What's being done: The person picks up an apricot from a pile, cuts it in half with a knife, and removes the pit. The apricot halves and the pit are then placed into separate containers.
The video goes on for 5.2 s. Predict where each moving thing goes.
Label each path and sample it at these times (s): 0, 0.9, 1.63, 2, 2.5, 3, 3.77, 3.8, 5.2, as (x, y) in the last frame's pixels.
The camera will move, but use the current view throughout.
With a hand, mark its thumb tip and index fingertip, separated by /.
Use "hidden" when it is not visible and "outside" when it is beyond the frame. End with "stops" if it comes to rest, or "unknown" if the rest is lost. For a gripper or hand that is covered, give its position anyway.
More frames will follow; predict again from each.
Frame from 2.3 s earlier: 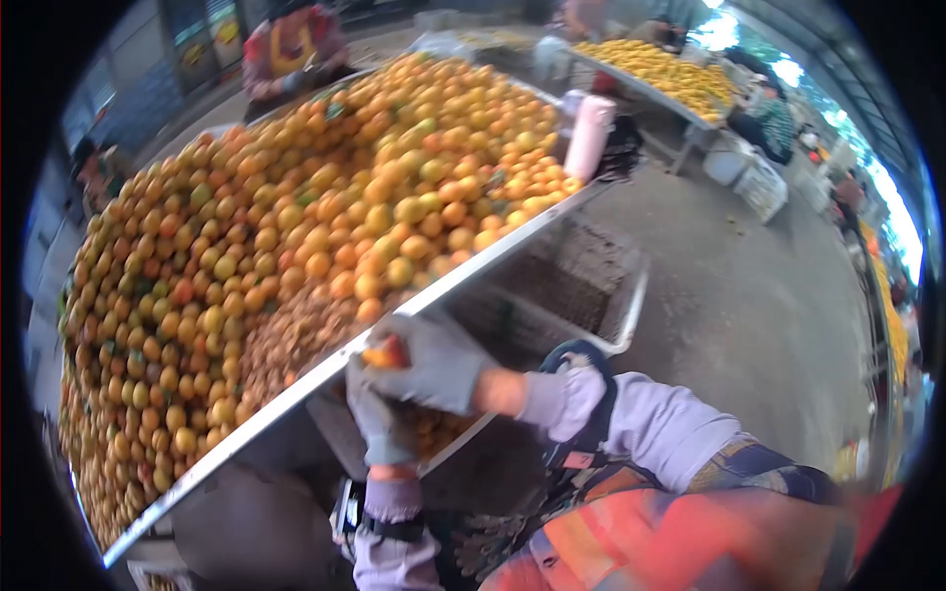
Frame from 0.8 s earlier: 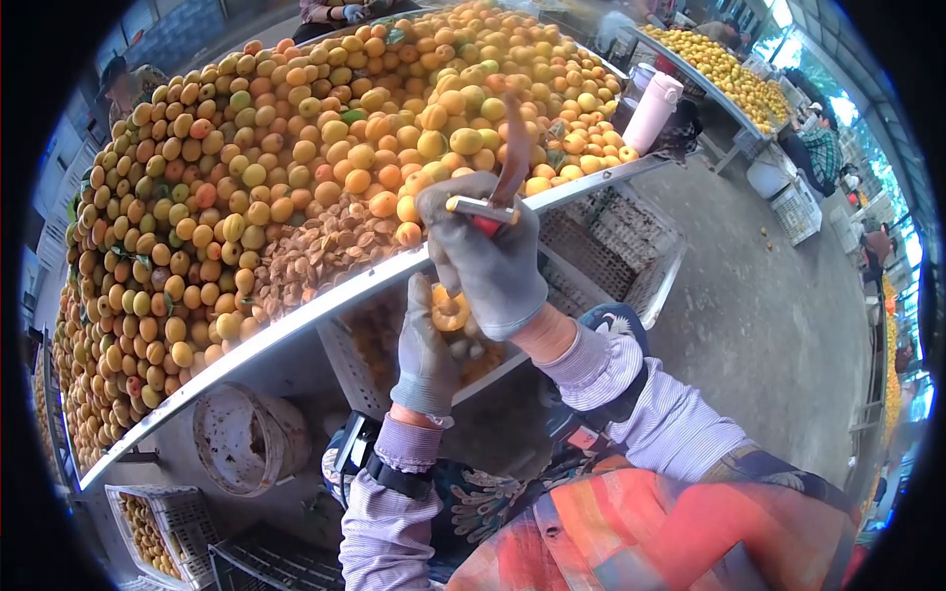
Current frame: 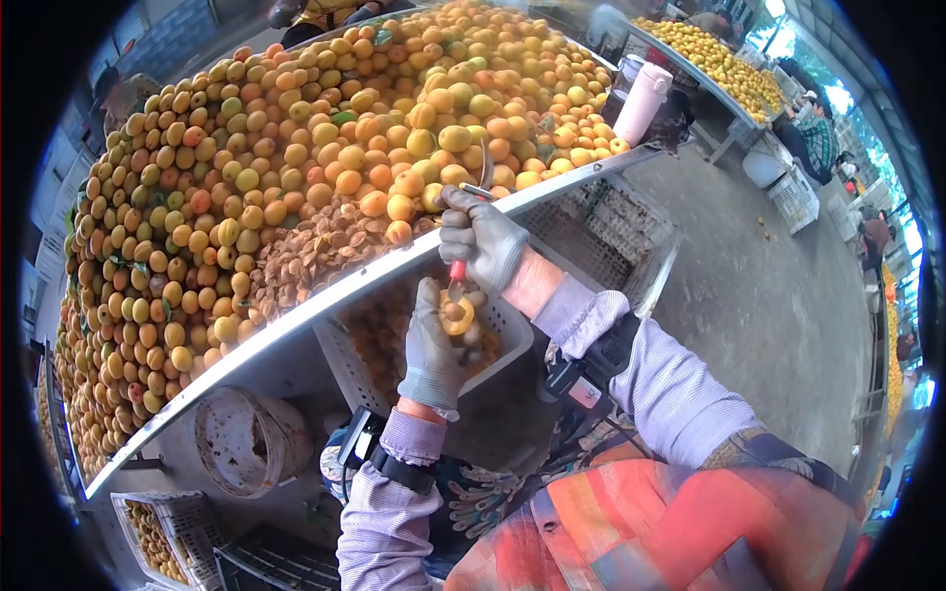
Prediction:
red-handled curved knife: (473, 204) (427, 292) (496, 191) (519, 178) (537, 171) (533, 176) (499, 193) (496, 197) (518, 227)
orange apricot half: (457, 313) (409, 294) hidden hidden hidden hidden hidden hidden hidden
yellow-green apricot: hidden hidden hidden hidden hidden hidden (398, 170) (396, 183) (425, 230)
left hand: (419, 279)/(466, 291) (373, 274)/(409, 285) (403, 275)/(384, 254) (423, 208)/(400, 168) (376, 187)/(362, 163) (439, 185)/(421, 159) (404, 184)/(393, 162) (405, 201)/(391, 175) (409, 246)/(415, 217)
right hand: (443, 191)/(443, 203) (415, 311)/(415, 293) (466, 183)/(463, 188) (500, 169)/(486, 174) (519, 163)/(505, 170) (513, 166)/(505, 179) (484, 197)/(473, 209) (479, 203)/(468, 215) (494, 247)/(491, 247)

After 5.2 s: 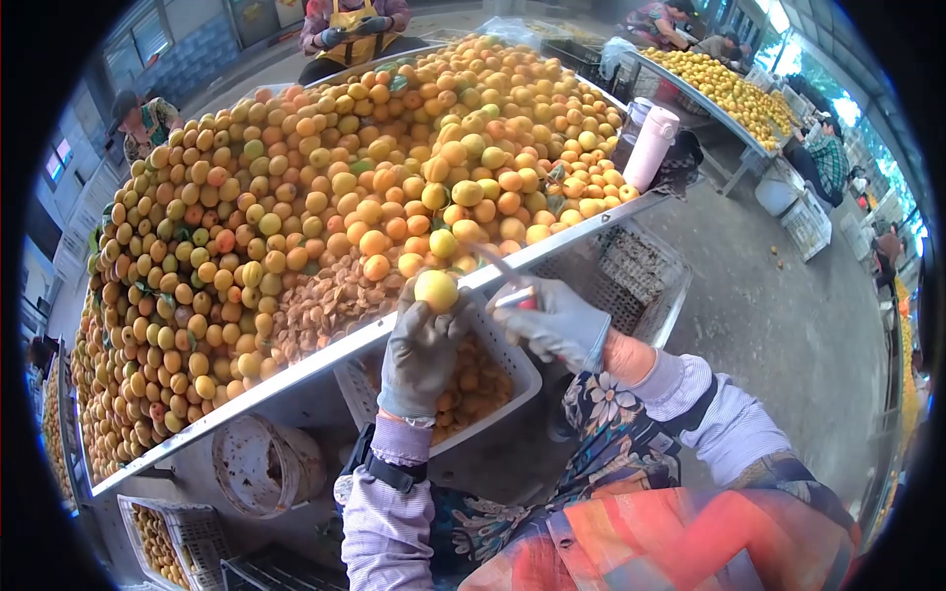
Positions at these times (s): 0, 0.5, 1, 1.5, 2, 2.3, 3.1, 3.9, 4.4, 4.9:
red-handled curved knife: (520, 293) (497, 300) (476, 308) (494, 312) (479, 326) (501, 318) (491, 332) (501, 345) (510, 339) (516, 347)
yellow-green apricot: (436, 291) (422, 287) (430, 290) (442, 297) (426, 298) (465, 312) (460, 306) (462, 319) (476, 321) (477, 327)
left hand: (421, 307)/(427, 276) (409, 305)/(420, 275) (429, 312)/(432, 273) (443, 311)/(439, 275) (443, 316)/(443, 278) (476, 332)/(468, 294) (467, 318)/(460, 283) (465, 325)/(476, 295) (492, 329)/(489, 304) (497, 339)/(494, 322)

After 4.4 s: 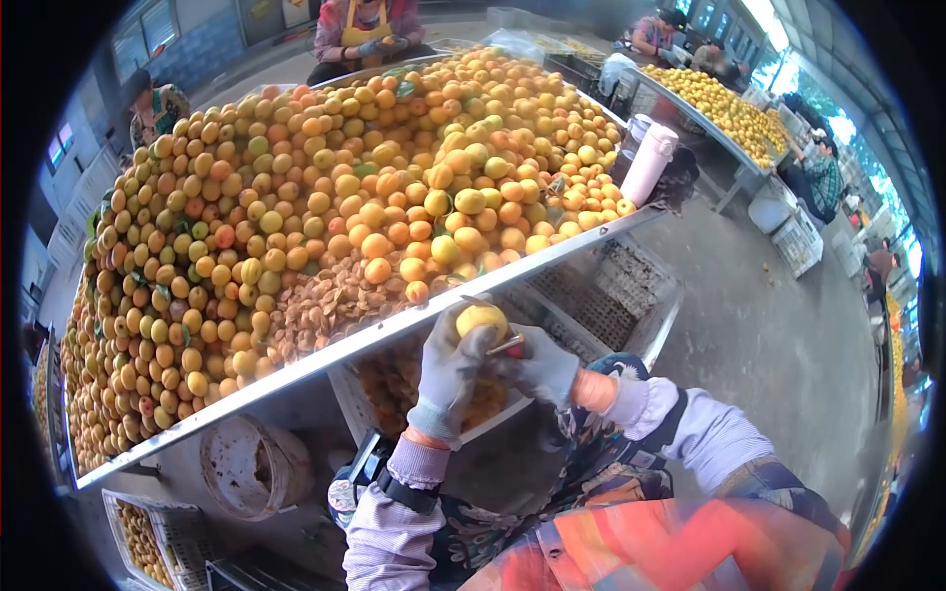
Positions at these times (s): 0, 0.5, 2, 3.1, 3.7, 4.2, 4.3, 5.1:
red-handled curved knife: (511, 344) (516, 353) (516, 295) (480, 283) (527, 249) (538, 238) (526, 252) (540, 245)
yellow-green apricot: (480, 325) (481, 332) (493, 329) (424, 328) (440, 333) (469, 336) stops
left hand: (497, 333)/(493, 308) (501, 344)/(497, 327) (513, 350)/(487, 300) (410, 319)/(436, 316) (401, 324)/(437, 310) (447, 324)/(479, 329) (463, 328)/(473, 321) (470, 332)/(479, 330)
right hand: (487, 366)/(475, 347) (506, 372)/(488, 353) (490, 301)/(481, 311) (454, 280)/(445, 299) (502, 233)/(484, 250) (495, 221)/(483, 227) (481, 233)/(475, 236) (508, 223)/(498, 233)

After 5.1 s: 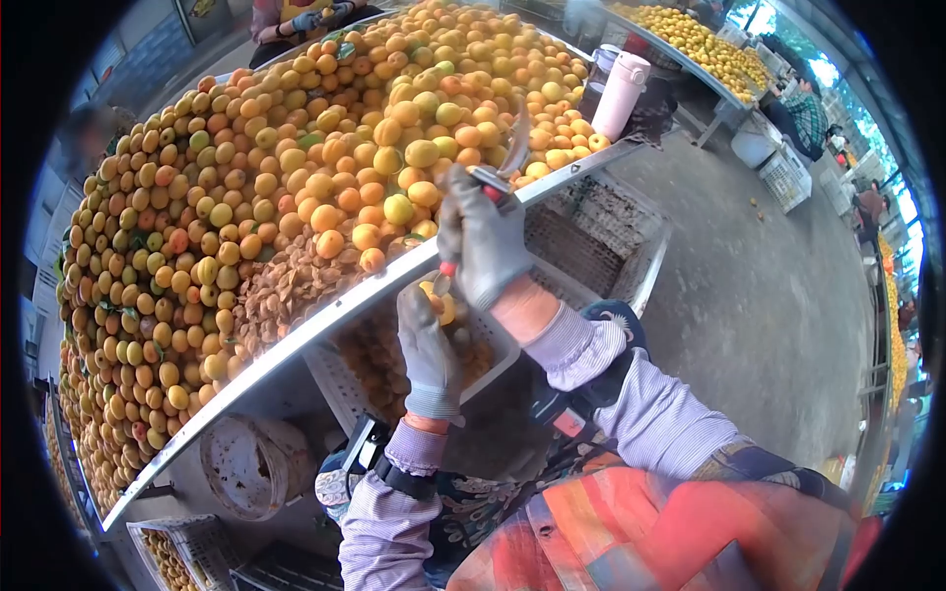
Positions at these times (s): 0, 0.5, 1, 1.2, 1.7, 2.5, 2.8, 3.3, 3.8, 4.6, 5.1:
red-handled curved knife: (492, 191) (482, 237) (496, 202) (509, 180) (517, 190) (519, 189) (510, 189) (436, 260) (419, 256) (426, 241) (451, 298)
yellow-green apricot: (438, 301) (435, 304) (434, 294) (400, 294) hidden hidden hidden hidden hidden hidden hidden
small orange apricot: hidden hidden hidden hidden hidden hidden (307, 203) (349, 287) (363, 287) (382, 300) (384, 295)
left hand: (432, 297)/(445, 293) (410, 299)/(432, 286) (427, 282)/(449, 266) (404, 293)/(413, 270) (268, 229)/(263, 231) (334, 224)/(309, 207) (314, 202)/(300, 191) (326, 293)/(342, 274) (334, 299)/(368, 279) (364, 291)/(403, 282) (366, 299)/(394, 273)
right hand: (451, 170)/(442, 184) (472, 205)/(463, 215) (483, 175)/(472, 188) (492, 151)/(486, 161) (505, 158)/(497, 169) (500, 168)/(492, 176) (488, 176)/(484, 189) (416, 281)/(413, 291) (382, 274)/(372, 250) (392, 253)/(393, 268) (437, 324)/(441, 319)

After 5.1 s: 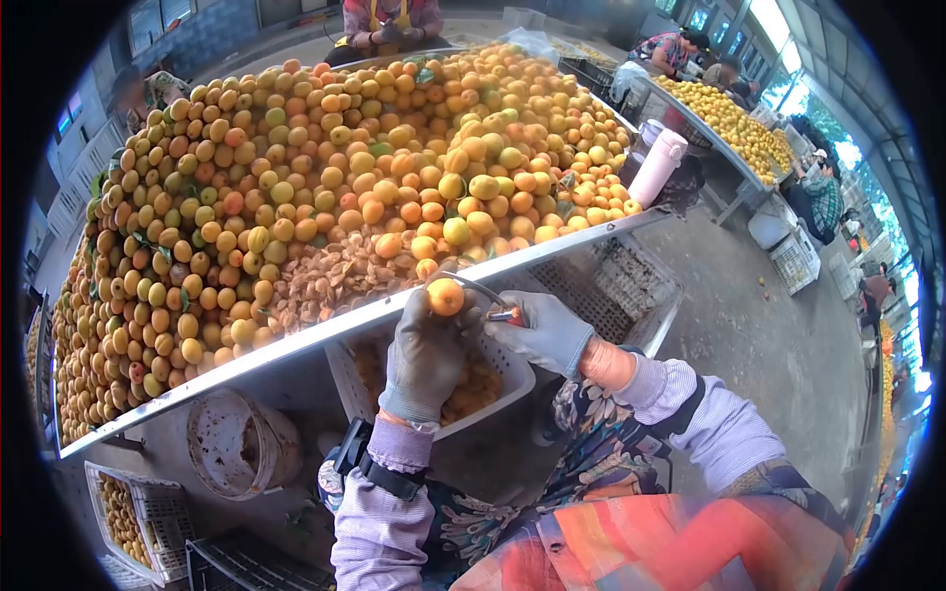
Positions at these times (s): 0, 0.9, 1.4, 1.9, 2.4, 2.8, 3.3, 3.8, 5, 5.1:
red-handled curved knife: (504, 310) (544, 211) (545, 220) (534, 236) (570, 222) (549, 234) (527, 282) (513, 315) (522, 328) (520, 334)
small orange apricot: (445, 297) (478, 319) (480, 319) (480, 321) (482, 316) (483, 323) (471, 302) (472, 306) (494, 311) (493, 314)
left hand: (430, 296)/(455, 280) (454, 319)/(471, 310) (461, 308)/(489, 313) (457, 306)/(484, 311) (463, 308)/(491, 309) (459, 307)/(487, 314) (448, 297)/(482, 297) (456, 301)/(485, 303) (508, 324)/(504, 298) (508, 325)/(502, 297)
right hand: (489, 330)/(491, 329) (501, 200)/(482, 209) (494, 209)/(479, 209) (523, 199)/(511, 208) (545, 200)/(524, 207) (505, 218)/(490, 226) (505, 300)/(505, 303) (507, 338)/(507, 332) (508, 348)/(500, 332) (501, 348)/(495, 332)

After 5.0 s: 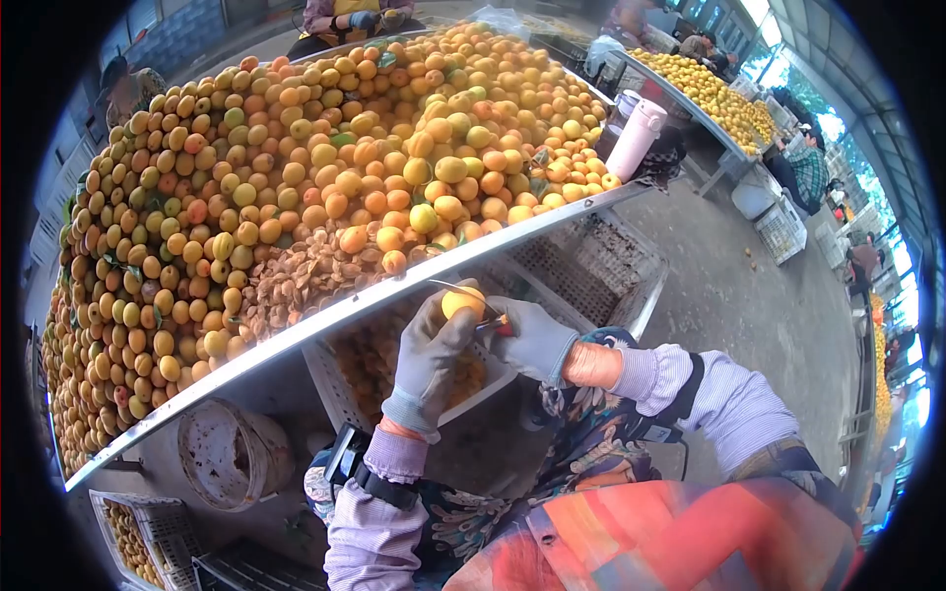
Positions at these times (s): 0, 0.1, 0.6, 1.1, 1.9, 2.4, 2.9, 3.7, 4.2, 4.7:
red-handled curved knife: (497, 318) (496, 324) (484, 331) (489, 331) (472, 340) (482, 340) (496, 329) (496, 325) (508, 331) (499, 325)
small orange apricot: (463, 304) (462, 307) (458, 306) (456, 306) (441, 309) (459, 308) (463, 317) (461, 310) (473, 326) (469, 311)
left hand: (478, 317)/(474, 289) (479, 319)/(472, 288) (473, 311)/(465, 276) (480, 320)/(468, 277) (460, 320)/(450, 281) (479, 318)/(462, 278) (478, 333)/(472, 296) (471, 322)/(467, 291) (491, 345)/(485, 319) (487, 324)/(479, 302)
right hand: (483, 340)/(474, 324) (477, 340)/(470, 323) (463, 349)/(458, 341) (458, 351)/(457, 345) (440, 367)/(443, 362) (445, 366)/(448, 360) (486, 344)/(469, 331) (485, 347)/(467, 334) (502, 347)/(491, 337) (488, 352)/(474, 340)

